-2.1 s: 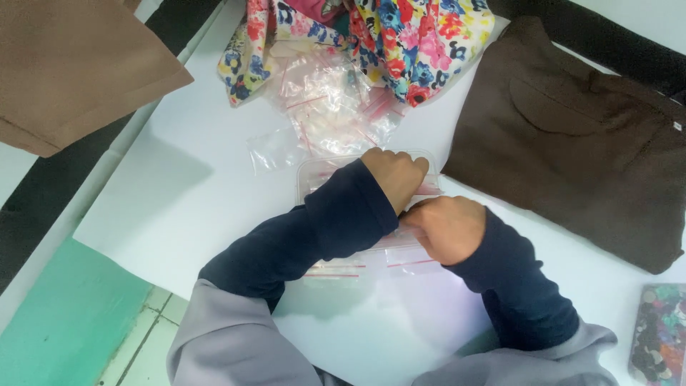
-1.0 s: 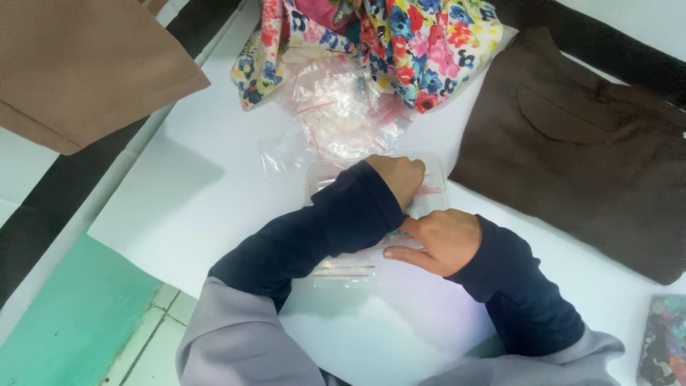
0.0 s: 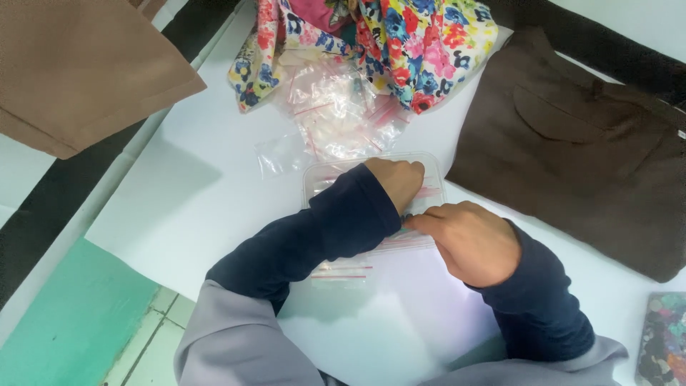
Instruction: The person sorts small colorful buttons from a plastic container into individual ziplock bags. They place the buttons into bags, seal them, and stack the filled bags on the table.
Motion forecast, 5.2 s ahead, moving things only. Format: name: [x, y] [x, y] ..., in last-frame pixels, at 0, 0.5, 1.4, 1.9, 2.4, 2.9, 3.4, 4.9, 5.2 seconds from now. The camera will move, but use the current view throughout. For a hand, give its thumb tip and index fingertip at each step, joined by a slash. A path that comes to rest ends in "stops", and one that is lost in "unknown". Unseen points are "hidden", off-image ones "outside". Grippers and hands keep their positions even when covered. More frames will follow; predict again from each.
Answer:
bunch of ziplock bags with colorful buttons: [412, 212] [409, 215] [406, 216] [410, 212] [409, 212] [411, 212] [412, 205] [413, 198] [414, 198]
left hand: [359, 193]/[361, 187] [392, 208]/[394, 197] [391, 207]/[392, 194] [405, 191]/[408, 183] [403, 190]/[405, 184] [418, 209]/[409, 183] [383, 191]/[393, 173] [376, 183]/[387, 159] [367, 186]/[378, 168]
right hand: [435, 235]/[415, 232] [423, 259]/[404, 237] [424, 250]/[403, 234] [422, 248]/[404, 234] [429, 238]/[423, 238] [431, 246]/[429, 223] [429, 206]/[424, 166] [441, 183]/[439, 163] [434, 189]/[437, 172]

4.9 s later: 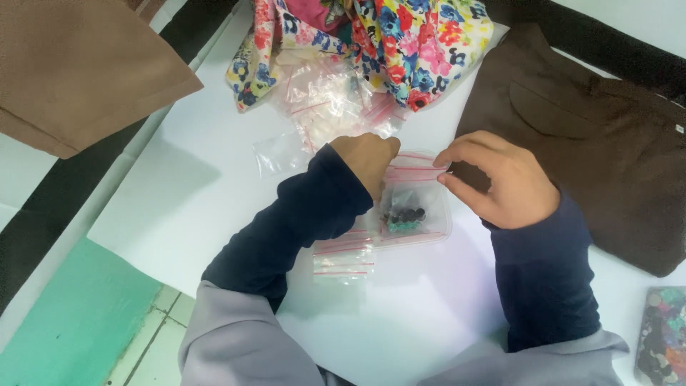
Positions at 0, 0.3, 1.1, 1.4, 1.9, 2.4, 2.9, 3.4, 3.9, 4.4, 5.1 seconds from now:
left hand: [375, 179]/[387, 154] [367, 182]/[377, 164] [380, 170]/[385, 170] [385, 166]/[391, 159] [382, 177]/[388, 153] [400, 193]/[387, 163] [392, 163]/[388, 160] [399, 178]/[399, 172] [399, 173]/[411, 152] [391, 186]/[400, 168] [388, 189]/[397, 161]
right hand: [439, 177]/[438, 157] [433, 184]/[436, 166] [439, 187]/[442, 182] [434, 189]/[436, 166] [434, 208]/[435, 204] [448, 250]/[429, 203] [438, 161]/[428, 147] [440, 160]/[426, 150] [434, 176]/[428, 157] [434, 190]/[424, 168] [421, 190]/[417, 156]

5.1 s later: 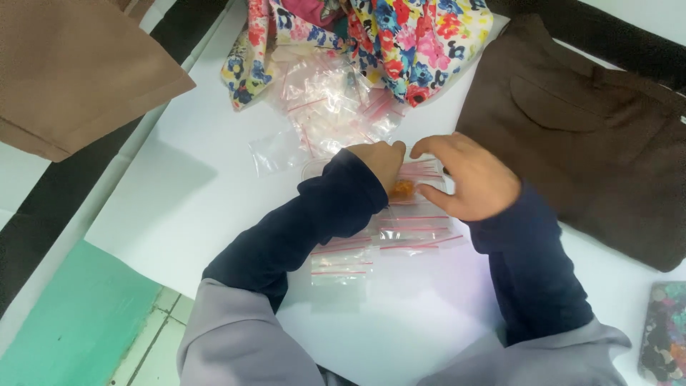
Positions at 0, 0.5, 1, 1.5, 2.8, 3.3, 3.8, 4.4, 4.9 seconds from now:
bunch of ziplock bags with colorful buttons: [411, 197] [410, 199] [411, 199] [411, 200] [409, 208] [408, 209] [399, 209] [412, 207] [416, 208]
left hand: [386, 186]/[396, 158] [380, 181]/[392, 154] [382, 173]/[387, 157] [384, 168]/[383, 156] [385, 184]/[395, 160] [390, 191]/[391, 159] [378, 209]/[377, 184] [384, 194]/[385, 164] [389, 201]/[386, 196]
right hand: [419, 187]/[415, 152] [423, 195]/[423, 192] [433, 177]/[430, 174] [439, 182]/[434, 179] [433, 226]/[415, 220] [440, 200]/[416, 190] [414, 233]/[397, 219] [440, 215]/[431, 198] [436, 207]/[428, 192]

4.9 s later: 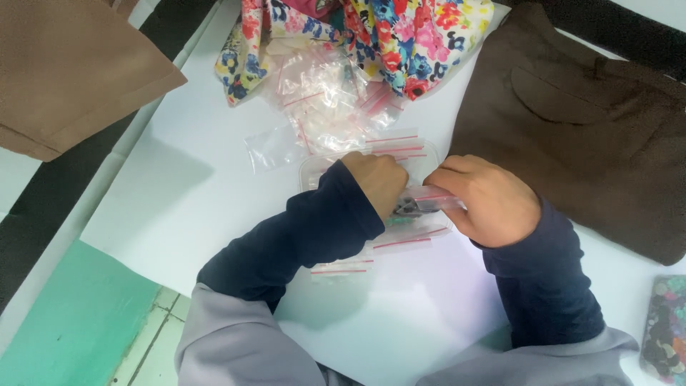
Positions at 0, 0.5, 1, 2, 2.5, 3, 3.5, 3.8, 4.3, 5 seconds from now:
left hand: [386, 196]/[383, 191] [381, 208]/[380, 183] [382, 210]/[380, 162] [380, 179]/[386, 157] [392, 186]/[394, 170] [370, 166]/[377, 164] [388, 179]/[384, 168] [393, 186]/[387, 176] [408, 198]/[390, 182] [406, 192]/[413, 169]
right hand: [434, 202]/[425, 187] [442, 203]/[435, 189] [424, 198]/[441, 207] [428, 217]/[414, 197] [431, 212]/[415, 172] [438, 214]/[431, 201] [435, 215]/[433, 208] [434, 212]/[432, 207] [437, 216]/[434, 212] [440, 214]/[438, 212]

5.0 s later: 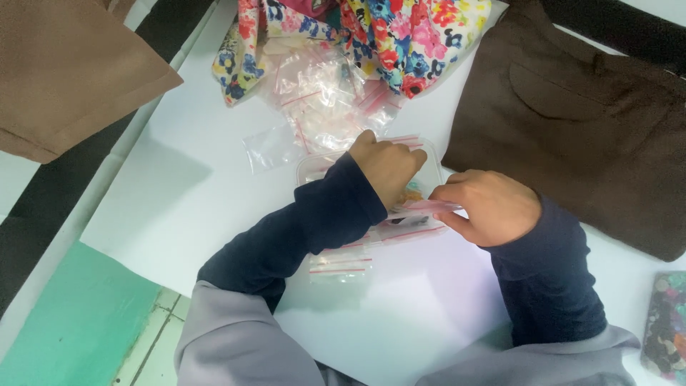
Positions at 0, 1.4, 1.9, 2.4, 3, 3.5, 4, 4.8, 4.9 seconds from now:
bunch of ziplock bags with colorful buttons: [412, 203] [398, 192] [397, 188] [400, 189] [406, 189] [404, 189] [389, 192] [399, 185] [399, 185]
left hand: [404, 190]/[411, 167] [317, 143]/[337, 142] [315, 148]/[336, 144] [317, 148]/[338, 145] [313, 145]/[339, 145] [301, 141]/[332, 136] [311, 144]/[340, 143] [286, 164]/[311, 142] [288, 164]/[313, 145]
right hand: [439, 212]/[437, 209] [349, 213]/[371, 213] [355, 198]/[370, 201] [363, 203]/[379, 206] [378, 202]/[379, 189] [367, 215]/[372, 195] [415, 190]/[400, 160] [451, 185]/[453, 167] [428, 183]/[416, 177]

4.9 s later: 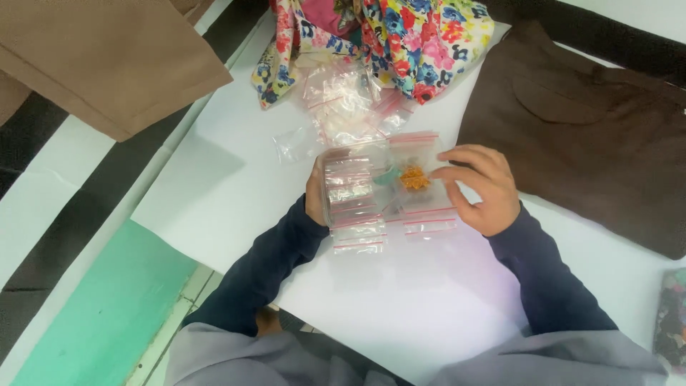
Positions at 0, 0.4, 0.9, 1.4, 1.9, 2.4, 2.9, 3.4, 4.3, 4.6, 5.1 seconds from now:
clear plastic container of ziplock bags: [388, 186] [387, 188] [383, 186] [385, 185] [386, 185] [392, 186] [388, 214] [297, 236] [221, 202] stops
bunch of ziplock bags with colorful buttons: [416, 183] [414, 185] [414, 187] [418, 195] [417, 193] [418, 188] [414, 207] [320, 213] [237, 178] stops
left hand: [316, 166]/[339, 150] [315, 167]/[340, 154] [315, 170]/[341, 151] [322, 167]/[341, 144] [324, 170]/[345, 152] [329, 166]/[348, 147] [317, 195]/[339, 162] [232, 261]/[227, 224] [160, 257]/[149, 237] [225, 288]/[222, 268] [431, 259]/[423, 230]
right hand: [442, 182]/[431, 176] [416, 172]/[415, 160] [432, 196]/[415, 182] [434, 191]/[409, 183] [426, 196]/[410, 178] [474, 150]/[448, 131] [479, 207]/[433, 177] [370, 184]/[325, 173] [308, 163]/[278, 149] [384, 184]/[342, 175] [541, 250]/[485, 218]

